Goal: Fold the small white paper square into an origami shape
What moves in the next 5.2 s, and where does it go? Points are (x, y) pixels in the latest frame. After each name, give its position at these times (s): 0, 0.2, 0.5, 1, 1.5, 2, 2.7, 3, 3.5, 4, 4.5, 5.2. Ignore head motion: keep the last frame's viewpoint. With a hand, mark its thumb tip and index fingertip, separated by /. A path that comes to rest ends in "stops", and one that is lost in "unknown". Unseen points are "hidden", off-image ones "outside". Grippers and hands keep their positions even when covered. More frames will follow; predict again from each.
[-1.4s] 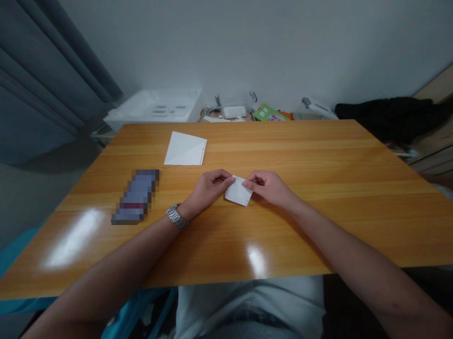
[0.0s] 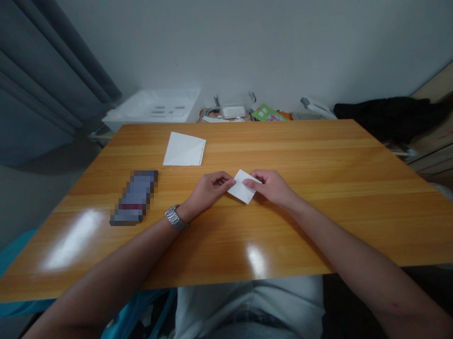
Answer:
small folded white paper square: (243, 186) (246, 183) (245, 184) (243, 188) (237, 184) (235, 192) (239, 188) (240, 188) (240, 189) (239, 186) (235, 183) (234, 184)
left hand: (236, 182)/(234, 186) (236, 182)/(233, 187) (236, 184)/(231, 188) (237, 183)/(233, 187) (232, 180)/(228, 184) (232, 178)/(229, 182) (228, 178)/(229, 171) (233, 188)/(239, 181) (233, 192)/(240, 186) (232, 191)/(240, 186) (236, 197)/(236, 182) (232, 192)/(236, 184)
right hand: (244, 181)/(248, 187) (246, 177)/(251, 184) (245, 179)/(250, 185) (242, 183)/(246, 189) (247, 177)/(247, 183) (243, 181)/(244, 190) (245, 180)/(244, 182) (247, 181)/(245, 183) (244, 184)/(242, 181) (244, 188)/(241, 181) (243, 189)/(240, 184) (246, 190)/(240, 185)

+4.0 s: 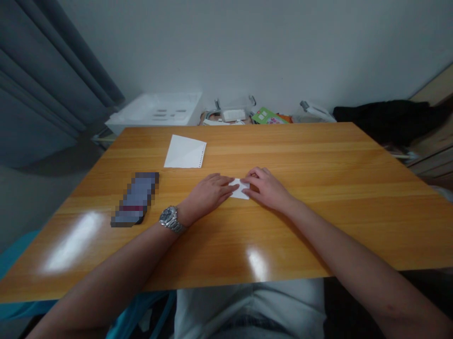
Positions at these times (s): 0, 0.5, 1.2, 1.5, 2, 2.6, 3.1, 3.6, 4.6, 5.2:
left hand: (232, 193)/(240, 188) (236, 200)/(236, 184) (232, 194)/(236, 186) (236, 198)/(237, 187) (234, 194)/(238, 188) (236, 195)/(238, 187) (233, 203)/(240, 194) (236, 215)/(245, 202) (236, 218)/(246, 204) (234, 222)/(243, 210)
right hand: (243, 190)/(241, 183) (243, 191)/(240, 186) (245, 192)/(240, 188) (245, 191)/(242, 192) (244, 192)/(242, 190) (244, 190)/(243, 192) (247, 188)/(246, 189) (249, 187)/(248, 189) (246, 186)/(244, 187) (245, 185)/(245, 186)

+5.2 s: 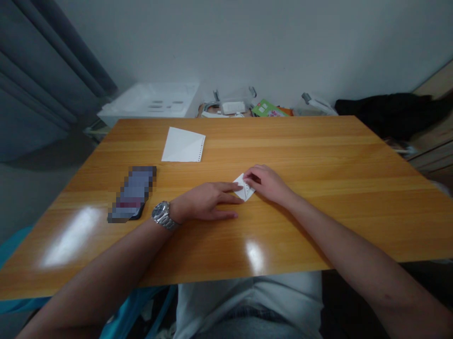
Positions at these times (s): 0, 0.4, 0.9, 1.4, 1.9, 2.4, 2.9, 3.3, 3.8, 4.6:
left hand: (234, 216)/(243, 205) (236, 215)/(243, 204) (238, 215)/(249, 198) (238, 214)/(248, 197) (237, 214)/(248, 200) (236, 218)/(248, 204) (238, 211)/(249, 200) (236, 214)/(245, 207) (239, 215)/(249, 199) (240, 215)/(248, 197)

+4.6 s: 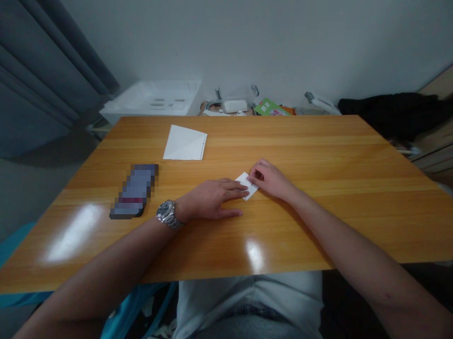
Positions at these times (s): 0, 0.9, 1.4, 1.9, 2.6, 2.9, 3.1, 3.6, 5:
left hand: (241, 214)/(250, 196) (239, 212)/(249, 201) (238, 214)/(249, 203) (237, 215)/(248, 203) (237, 214)/(249, 203) (237, 214)/(250, 198) (237, 215)/(248, 199) (235, 206)/(248, 191) (240, 199)/(249, 186)
right hand: (248, 177)/(252, 179) (249, 177)/(253, 180) (248, 177)/(253, 180) (249, 181)/(253, 178) (249, 183)/(253, 177) (248, 184)/(252, 177) (248, 184)/(252, 177) (246, 187)/(252, 177) (246, 192)/(250, 178)

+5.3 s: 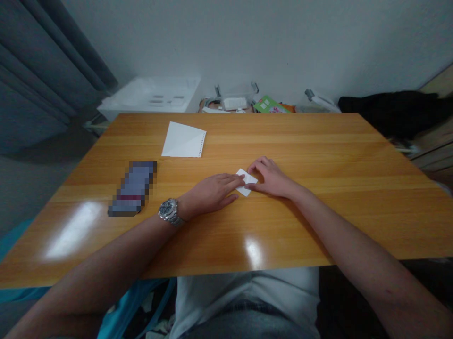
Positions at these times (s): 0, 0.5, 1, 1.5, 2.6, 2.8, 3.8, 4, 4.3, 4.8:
left hand: (238, 198)/(247, 186) (236, 206)/(248, 195) (236, 207)/(249, 195) (235, 206)/(248, 194) (234, 217)/(247, 200) (233, 217)/(246, 201) (223, 208)/(243, 191) (223, 207)/(242, 193) (223, 208)/(244, 198) (224, 208)/(242, 198)
right hand: (246, 186)/(250, 174) (247, 177)/(251, 174) (250, 172)/(252, 173) (245, 182)/(252, 176) (249, 181)/(246, 178) (249, 181)/(246, 179) (249, 180)/(246, 179) (250, 180)/(245, 179) (249, 179)/(245, 178) (245, 177)/(245, 177)

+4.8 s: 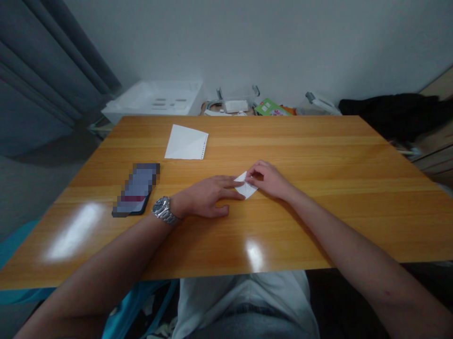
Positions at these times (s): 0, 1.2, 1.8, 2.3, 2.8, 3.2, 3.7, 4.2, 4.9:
left hand: (226, 209)/(244, 200) (229, 209)/(248, 200) (230, 209)/(247, 200) (230, 209)/(248, 198) (235, 209)/(250, 197) (236, 210)/(250, 197) (238, 211)/(251, 195) (239, 202)/(251, 188) (236, 192)/(240, 184)

